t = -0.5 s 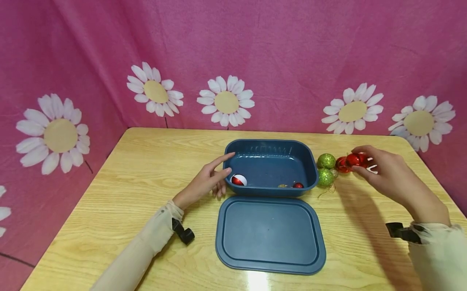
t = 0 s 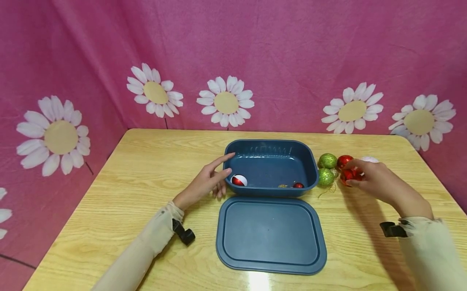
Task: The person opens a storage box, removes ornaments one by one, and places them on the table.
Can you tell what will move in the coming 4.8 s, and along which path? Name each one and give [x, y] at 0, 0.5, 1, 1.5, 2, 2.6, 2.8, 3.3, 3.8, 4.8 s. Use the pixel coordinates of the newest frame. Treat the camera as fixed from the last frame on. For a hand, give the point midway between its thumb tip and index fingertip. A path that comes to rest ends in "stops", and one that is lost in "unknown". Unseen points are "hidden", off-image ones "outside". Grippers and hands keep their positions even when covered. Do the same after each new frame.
small gold glitter ornament: [283, 187] [283, 187] [283, 187] [283, 187] [281, 186] [277, 184] [276, 184] [281, 180] [296, 173] [337, 173]
right hand: [344, 174] [343, 174] [320, 168] [293, 171] [272, 179] [273, 183] [275, 182] [280, 175] [295, 171] [333, 172]

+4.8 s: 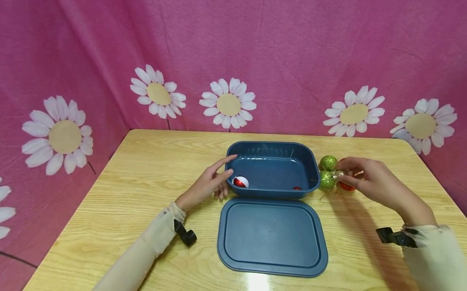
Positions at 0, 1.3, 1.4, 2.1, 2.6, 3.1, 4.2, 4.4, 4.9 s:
small gold glitter ornament: [339, 175] [348, 208] stops
right hand: [334, 174] [307, 171] [296, 169] [266, 186] [268, 189] [264, 183] [288, 183] stops

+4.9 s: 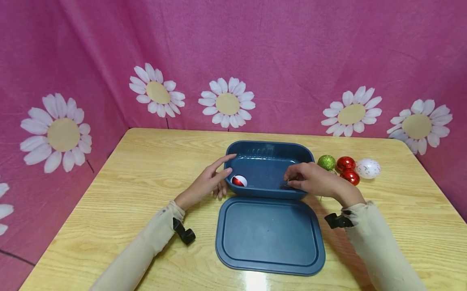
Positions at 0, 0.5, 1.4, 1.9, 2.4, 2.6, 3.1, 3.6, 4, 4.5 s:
right hand: [287, 182] [287, 183] [291, 180] [302, 172] [302, 171] [303, 171] [312, 165] [324, 167] [322, 165] [271, 167]

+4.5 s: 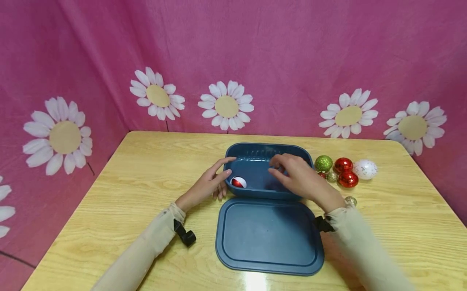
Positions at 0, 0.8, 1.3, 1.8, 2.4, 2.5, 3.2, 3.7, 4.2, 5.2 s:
red and white ornament: [239, 183] [242, 179] [248, 172] [275, 178] [328, 169] [333, 167] [342, 170] [343, 174] [342, 180] hidden
right hand: [270, 168] [234, 180] [241, 173] [267, 178] [316, 167] [321, 166] [332, 169] [334, 172] [335, 174] unknown

